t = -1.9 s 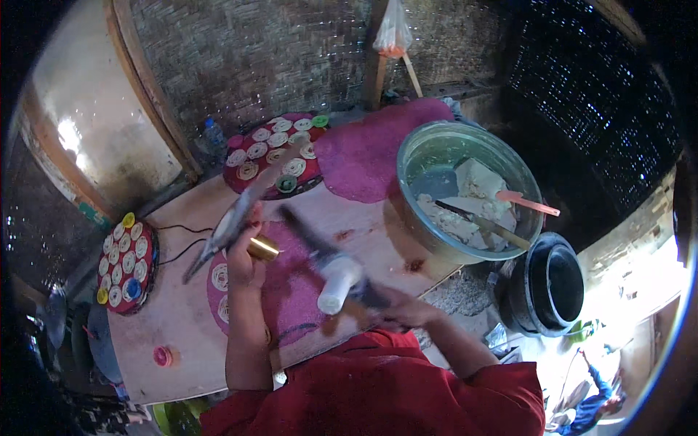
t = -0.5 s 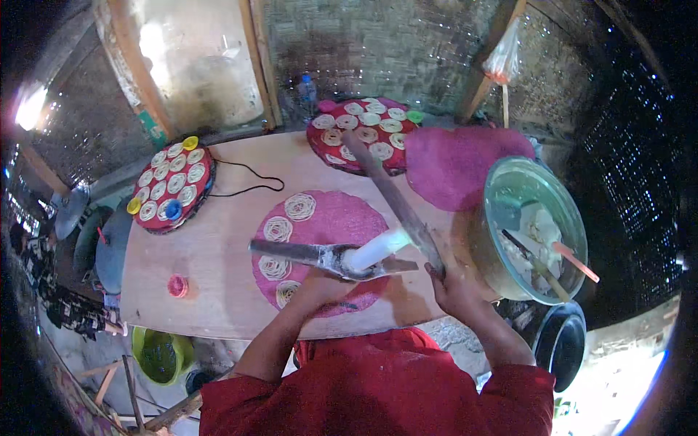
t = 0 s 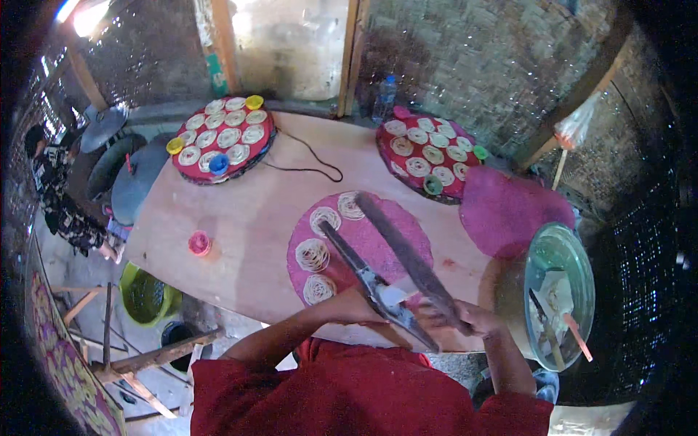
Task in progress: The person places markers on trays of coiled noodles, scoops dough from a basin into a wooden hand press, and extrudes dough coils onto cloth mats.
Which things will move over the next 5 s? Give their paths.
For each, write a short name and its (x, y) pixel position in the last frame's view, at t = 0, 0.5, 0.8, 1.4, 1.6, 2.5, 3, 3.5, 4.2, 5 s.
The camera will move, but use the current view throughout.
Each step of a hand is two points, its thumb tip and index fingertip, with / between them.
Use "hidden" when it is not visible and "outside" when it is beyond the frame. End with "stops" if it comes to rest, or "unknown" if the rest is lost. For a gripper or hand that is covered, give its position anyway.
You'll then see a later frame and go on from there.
wooden press half with brass barrel: (378, 292) (399, 278) (381, 283) (378, 275) (367, 276) (359, 248) (361, 245) (362, 250) (363, 219) (363, 207)
wooden press half with white plunger: (419, 272) (448, 246) (407, 262) (402, 258) (389, 259) (378, 232) (377, 227) (373, 231) (374, 203) (373, 193)
left hand: (391, 323)/(390, 306) (343, 137)/(404, 144) (327, 193)/(354, 194) (312, 181)/(334, 187) (299, 176)/(321, 183) (299, 165)/(314, 172) (290, 165)/(306, 171) (287, 169)/(303, 175) (292, 146)/(310, 153) (294, 138)/(305, 146)
right hand: (446, 318)/(434, 286) (456, 283)/(419, 302) (438, 282)/(413, 305) (438, 287)/(426, 313) (426, 288)/(416, 315) (414, 248)/(404, 272) (413, 241)/(414, 276) (411, 246)/(416, 277) (409, 211)/(408, 245) (404, 202)/(412, 233)

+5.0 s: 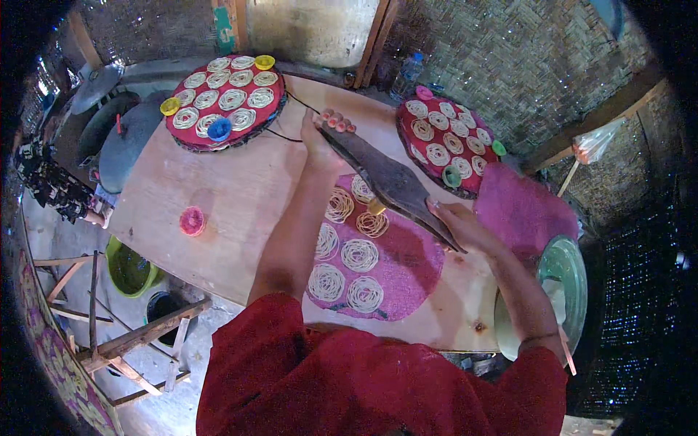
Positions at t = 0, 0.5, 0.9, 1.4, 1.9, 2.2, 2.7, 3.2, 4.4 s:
wooden press half with brass barrel: (384, 198) (382, 204) (385, 191) (406, 180) (417, 182) (410, 189) (402, 188) (379, 249) (487, 230)
wooden press half with white plunger: (396, 184) (395, 192) (400, 180) (414, 168) (427, 170) (419, 178) (409, 175) (406, 226) (564, 290)
left hand: (308, 110)/(322, 120) (316, 124)/(330, 136) (316, 102)/(330, 115) (341, 102)/(355, 115) (353, 100)/(362, 113) (346, 106)/(353, 120) (336, 108)/(344, 123) (406, 236)/(406, 230) (503, 248)/(508, 228)
right hand: (431, 200)/(433, 232) (429, 208)/(434, 237) (435, 192)/(430, 222) (447, 178)/(444, 210) (457, 181)/(461, 214) (451, 187)/(456, 221) (433, 187)/(437, 207) (481, 240)/(468, 253) (604, 322)/(602, 316)

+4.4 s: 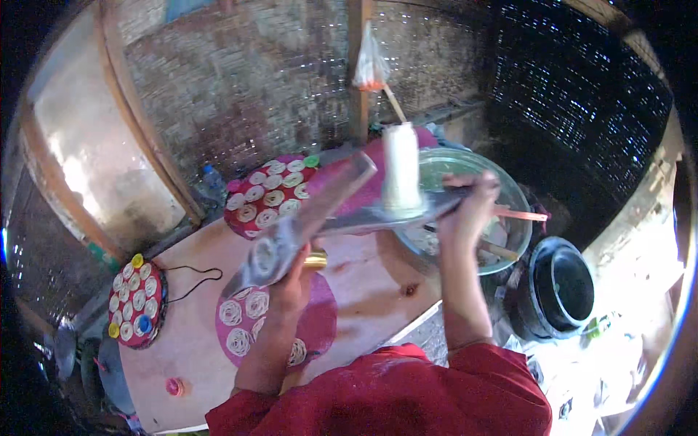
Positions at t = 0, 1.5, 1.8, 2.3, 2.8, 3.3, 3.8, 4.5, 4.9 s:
wooden press half with brass barrel: (269, 255) (277, 224) (381, 190) (414, 170) (409, 154) (411, 145) (426, 177) (409, 141) (377, 136)
wooden press half with white plunger: (401, 207) (312, 254) (298, 200) (329, 188) (332, 183) (331, 188) (341, 191) (331, 194) (304, 201)
wooden-handled dough knife: (485, 246) (461, 237) (477, 207) (478, 188) (494, 173) (511, 164) (487, 186) (468, 176) (453, 203)
scoop of white dough: hidden hidden (442, 192) (446, 166) (483, 175) (493, 164) (462, 184) (459, 164) (430, 178)
left hand: (294, 252)/(288, 235) (306, 229)/(295, 214) (385, 193)/(376, 181) (429, 177)/(423, 162) (426, 164)/(417, 151) (428, 153)/(422, 144) (444, 176)/(436, 162) (431, 147)/(423, 138) (387, 138)/(378, 132)
right hand: (480, 172)/(475, 170) (463, 231)/(466, 232) (507, 209)/(500, 221) (511, 208)/(503, 193) (528, 200)/(522, 180) (529, 200)/(527, 173) (510, 202)/(511, 194) (486, 222)/(481, 200) (473, 232)/(466, 210)

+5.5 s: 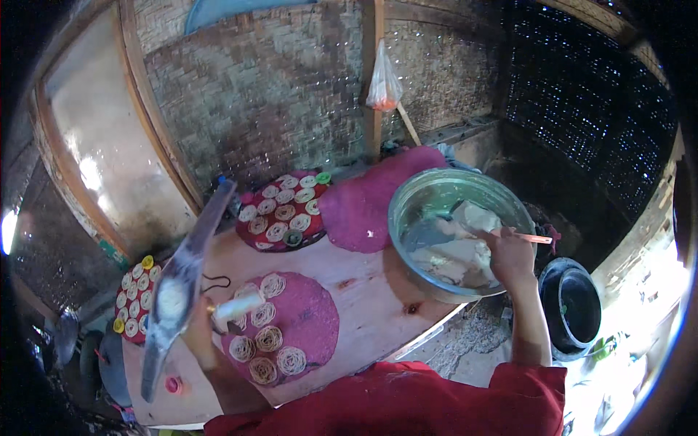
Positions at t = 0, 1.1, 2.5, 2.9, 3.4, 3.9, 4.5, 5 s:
wooden press half with brass barrel: (173, 296) (153, 329) (267, 328) (297, 327) (310, 312) (302, 316) (290, 317) (297, 313)
wooden press half with white plunger: (221, 315) (238, 348) (280, 280) (318, 289) (329, 273) (310, 294) (300, 296) (306, 294)
wooden-handled dough knife: (478, 233) (477, 264) stops
left hand: (201, 293)/(200, 287) (159, 333)/(163, 333) (287, 345)/(277, 321) (315, 345)/(308, 323) (230, 240)/(265, 225) (235, 272)/(253, 266) (223, 273)/(240, 268) (229, 272)/(246, 269)
right hand: (494, 253)/(478, 237) (349, 265)/(348, 264) (308, 317)/(300, 266) (339, 309)/(327, 293) (370, 293)/(356, 325) (340, 304)/(347, 322) stops

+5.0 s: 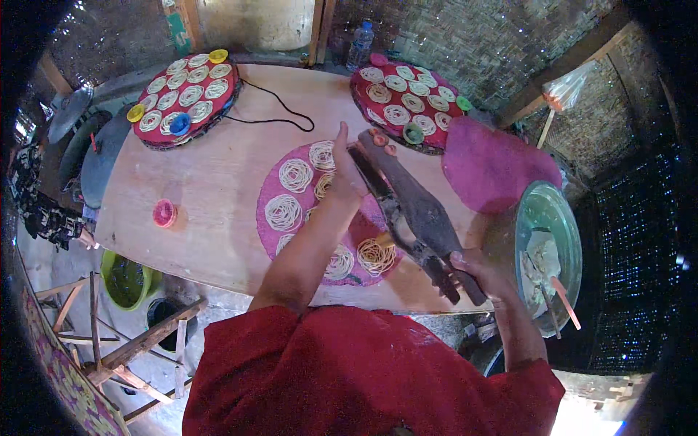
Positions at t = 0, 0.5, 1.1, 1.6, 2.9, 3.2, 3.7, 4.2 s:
wooden press half with brass barrel: (400, 227) (388, 231) (361, 208) (344, 216) (347, 221) (409, 244) (396, 240) (398, 233)
wooden press half with white plunger: (428, 216) (417, 220) (390, 190) (386, 201) (387, 207) (447, 242) (415, 224) (421, 224)
left hand: (340, 124)/(369, 135) (333, 129)/(355, 143) (250, 109)/(279, 116) (221, 109)/(252, 121) (232, 99)/(262, 111) (352, 107)/(387, 132) (337, 137)/(361, 152) (335, 126)/(360, 141)
right hand: (454, 256)/(440, 272) (434, 254)/(408, 251) (363, 267)/(386, 232) (390, 252)/(392, 241) (536, 275)/(551, 264) (486, 292)/(451, 284) (446, 250)/(427, 276) (450, 255)/(440, 281)

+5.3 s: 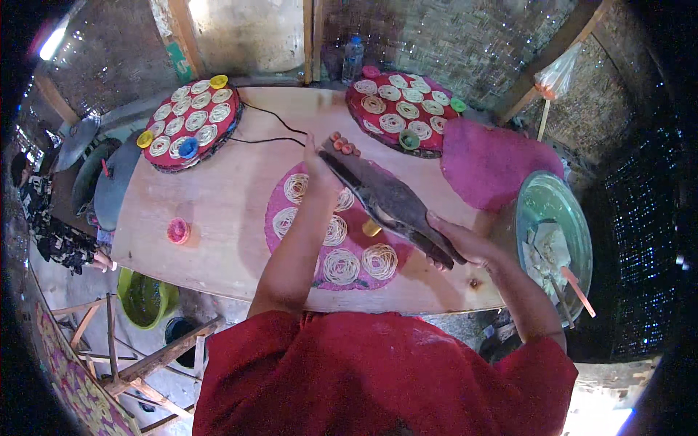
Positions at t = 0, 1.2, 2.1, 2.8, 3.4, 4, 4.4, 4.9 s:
wooden press half with brass barrel: (382, 218) (378, 208) (407, 211) (408, 224) (395, 217) (376, 281) (404, 267) (397, 234)
wooden press half with white plunger: (397, 203) (391, 192) (419, 200) (425, 214) (407, 206) (388, 263) (405, 263) (539, 270)
left hand: (312, 131)/(333, 144) (303, 138)/(321, 145) (345, 135)/(363, 144) (348, 142)/(363, 154) (328, 136)/(343, 151) (402, 288)/(397, 268) (409, 300)/(409, 296) (392, 258)/(394, 239)
right hand: (433, 214)/(422, 241) (421, 207)/(429, 236) (452, 215)/(452, 246) (459, 230)/(461, 258) (437, 221)/(440, 245) (442, 259)/(448, 263) (416, 290)/(404, 243) (566, 218)/(593, 195)

